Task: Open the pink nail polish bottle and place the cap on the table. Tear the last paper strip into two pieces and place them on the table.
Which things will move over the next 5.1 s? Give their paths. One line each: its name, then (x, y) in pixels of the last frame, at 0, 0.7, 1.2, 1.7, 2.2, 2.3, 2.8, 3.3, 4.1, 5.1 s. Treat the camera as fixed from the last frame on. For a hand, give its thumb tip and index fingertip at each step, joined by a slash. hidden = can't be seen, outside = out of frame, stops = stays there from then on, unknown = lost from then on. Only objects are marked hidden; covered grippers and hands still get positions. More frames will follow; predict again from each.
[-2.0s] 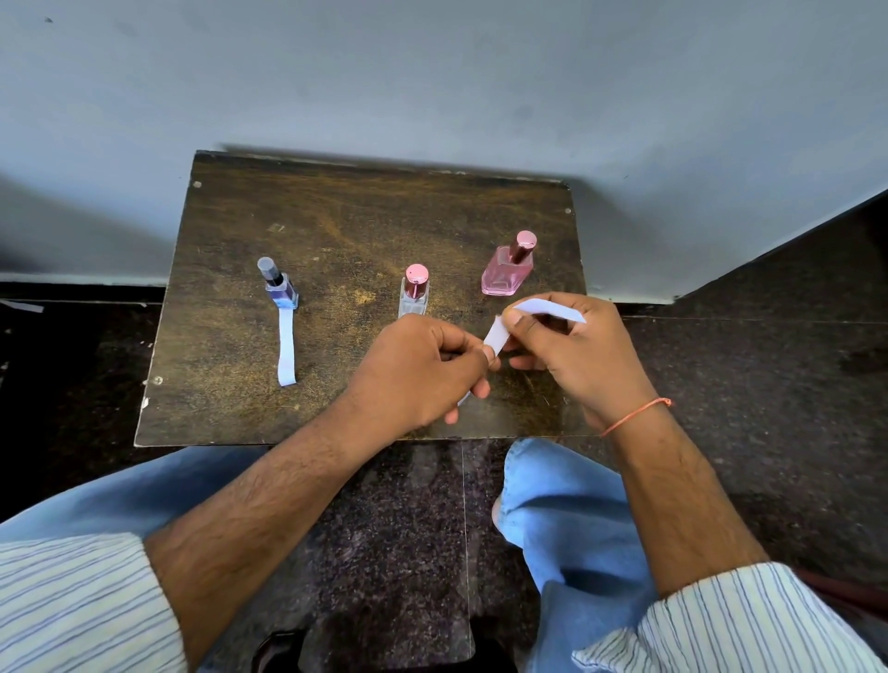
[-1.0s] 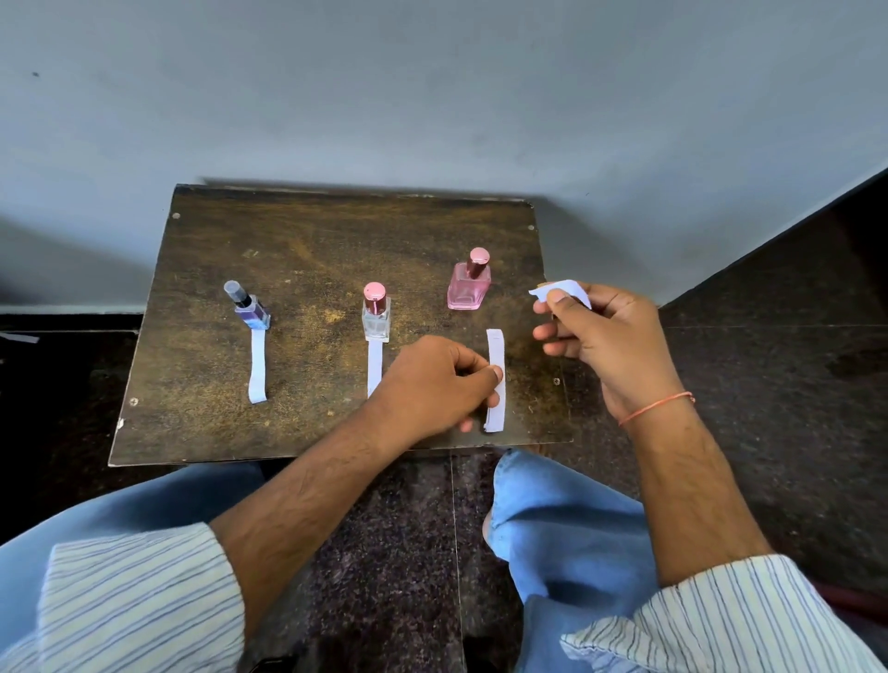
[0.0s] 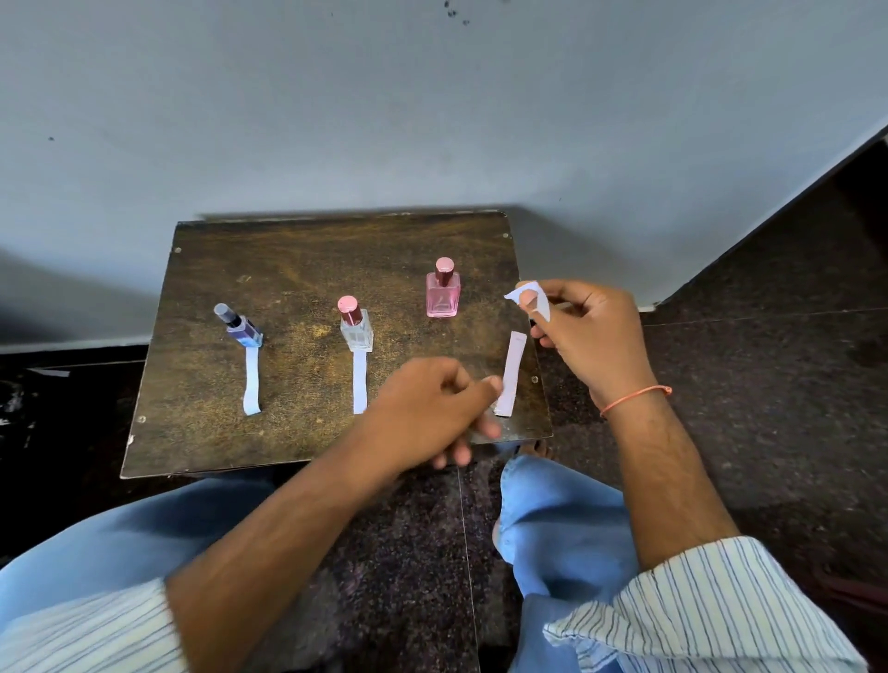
pink glass bottle: (443, 296) (443, 296) (443, 296) (443, 330) (436, 438) (436, 444) (475, 434) (496, 344) (476, 322) (449, 314)
metallic pink bottle cap: (444, 271) (444, 271) (444, 271) (446, 280) (406, 382) (405, 386) (408, 373) (424, 376) (415, 369) (408, 373)
white paper strip with a pointed tip: (531, 294) (400, 387) (376, 388) (372, 372) (379, 366) (386, 373) (393, 371) (409, 368) (399, 367) (385, 341)
left hand: (495, 382)/(479, 406) (401, 392)/(405, 385) (376, 386)/(398, 388) (366, 394)/(388, 408) (397, 375)/(413, 372) (407, 385)/(420, 383) (417, 378)/(417, 390) (434, 385)/(421, 351) (432, 377)/(418, 383) (381, 345)/(405, 371)
right hand: (525, 293)/(521, 291) (405, 367)/(394, 361) (448, 296)/(463, 258) (433, 312)/(430, 296) (405, 420)/(414, 416) (405, 426)/(411, 421) (455, 435)/(455, 417) (463, 324)/(455, 323) (484, 257)/(429, 308) (418, 322)/(422, 296)

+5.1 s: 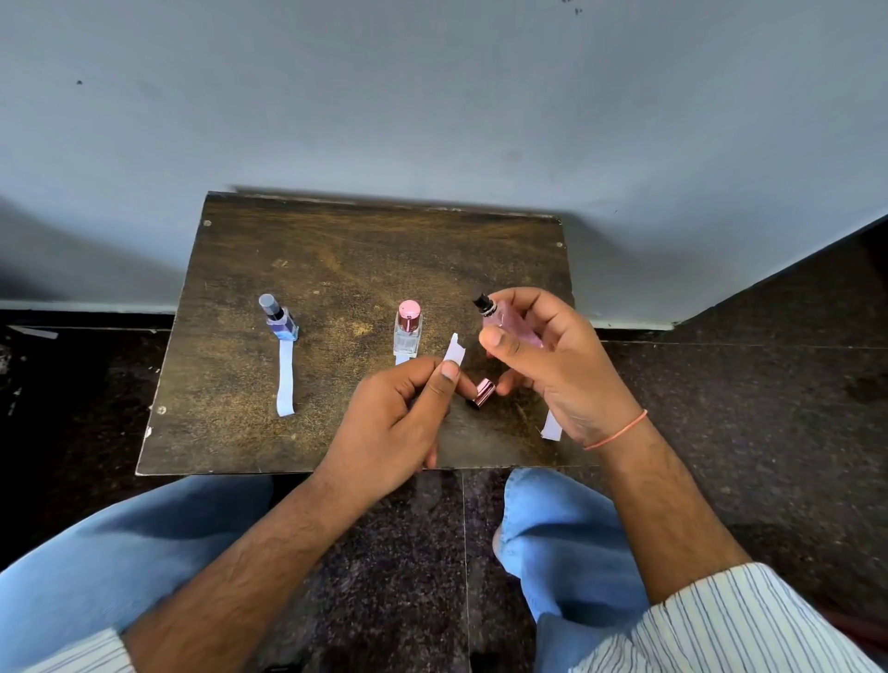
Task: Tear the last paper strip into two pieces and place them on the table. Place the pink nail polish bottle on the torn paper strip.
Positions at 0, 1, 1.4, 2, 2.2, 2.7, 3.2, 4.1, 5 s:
pink glass bottle: (515, 330) (520, 345) (500, 365) hidden hidden hidden (514, 355) (524, 353) (509, 340)
white paper strip with a pointed tip: (452, 357) (435, 353) (434, 385) (439, 358) (437, 356) (438, 356) (437, 358) (454, 391) (463, 372)
left hand: (450, 362)/(471, 391) (436, 360)/(464, 389) (440, 368)/(469, 375) (442, 368)/(470, 380) (440, 368)/(468, 378) (440, 367)/(468, 377) (443, 367)/(466, 389) (459, 381)/(481, 389) (463, 394)/(459, 350)
right hand: (490, 339)/(489, 308) (488, 322)/(471, 327) (483, 308)/(478, 362) (476, 325)/(491, 367) (477, 326)/(492, 368) (482, 322)/(494, 366) (457, 339)/(467, 362) (474, 351)/(476, 353) (476, 339)/(485, 332)

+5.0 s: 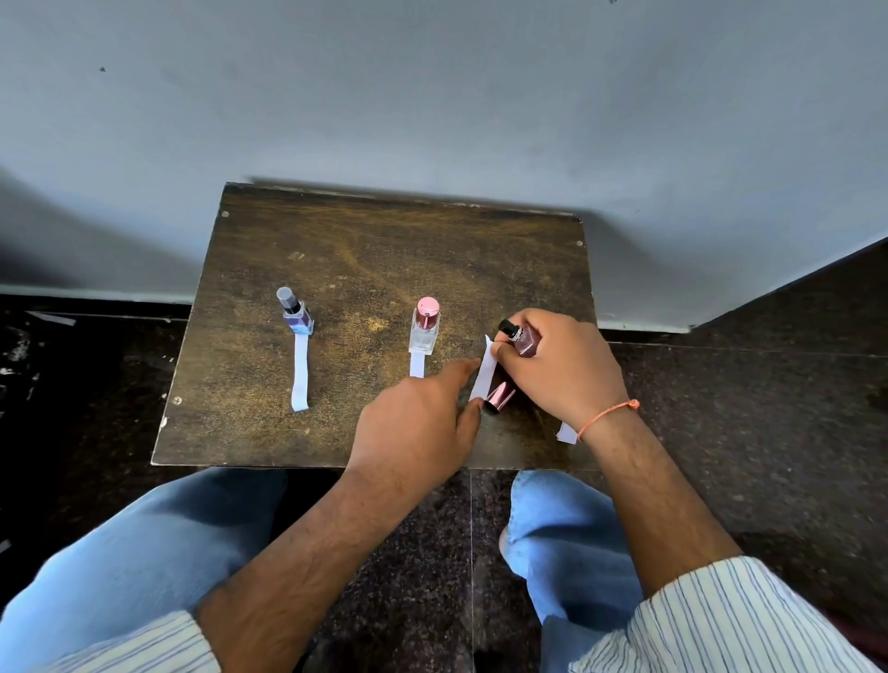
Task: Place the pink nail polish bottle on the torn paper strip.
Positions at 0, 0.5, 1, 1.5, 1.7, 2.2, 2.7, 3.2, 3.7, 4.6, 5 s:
pink glass bottle: (526, 340) (536, 341) (546, 334) (544, 339) (546, 338) (512, 348) (464, 368) (483, 367) (594, 299) (553, 315) (553, 315)
metallic pink bottle cap: (499, 397) (509, 390) (543, 399) (517, 358) (498, 391) (381, 285) (418, 309) (453, 330) (613, 250) (593, 279) (592, 280)
white paper strip with a pointed tip: (484, 372) (494, 378) (501, 381) (494, 392) (494, 392) (494, 392) (497, 384) (499, 378) (502, 372) (507, 379) (516, 379)
left hand: (479, 393)/(475, 349) (527, 396)/(501, 362) (540, 408)/(529, 389) (491, 371)/(507, 362) (477, 400)/(518, 379) (377, 308)/(411, 280) (424, 319)/(431, 314) (446, 347)/(456, 326) (486, 408)/(510, 377) (505, 385)/(505, 343) (522, 397)/(513, 344)
right hand: (493, 338)/(502, 331) (505, 336)/(514, 330) (510, 339)/(524, 334) (521, 340)/(512, 331) (514, 339)/(517, 324) (486, 373)/(478, 331) (434, 390)/(436, 341) (455, 386)/(451, 335) (580, 285)/(582, 262) (545, 298)/(559, 291) (543, 297)/(556, 293)

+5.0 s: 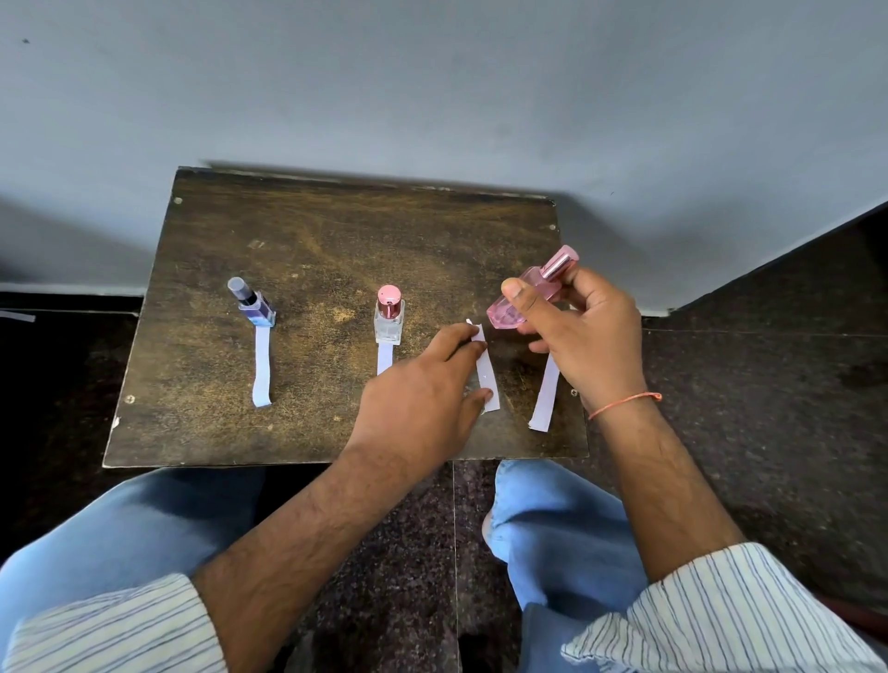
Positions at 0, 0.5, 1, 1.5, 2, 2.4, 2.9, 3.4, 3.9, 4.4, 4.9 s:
pink glass bottle: (522, 301) (517, 319) (503, 310) (495, 319) (497, 312) (499, 311) (513, 314) stops
metallic pink bottle cap: (559, 264) (553, 277) (531, 288) (509, 297) (513, 289) (517, 289) (535, 291) stops
white paper strip: (545, 393) (545, 393) (545, 393) (545, 393) (545, 393) (545, 393) (545, 393) (545, 393) (542, 389) (558, 378) (564, 373)
left hand: (492, 386)/(483, 331) (498, 388)/(488, 329) (496, 405)/(498, 360) (496, 401)/(502, 356) (306, 315)/(280, 374) (214, 340)/(196, 268) (256, 336)/(247, 277) (256, 333)/(251, 280) (254, 333)/(247, 278) (262, 330)/(255, 292) (258, 331)/(252, 289)
right hand: (511, 283)/(525, 279) (505, 291)/(524, 300) (495, 315)/(503, 292) (484, 334)/(488, 271) (493, 330)/(499, 283) (499, 331)/(495, 285) (520, 332)/(508, 284) (515, 334)/(512, 289) (540, 359)/(560, 338) (560, 370)/(561, 346) (568, 360)/(561, 335)

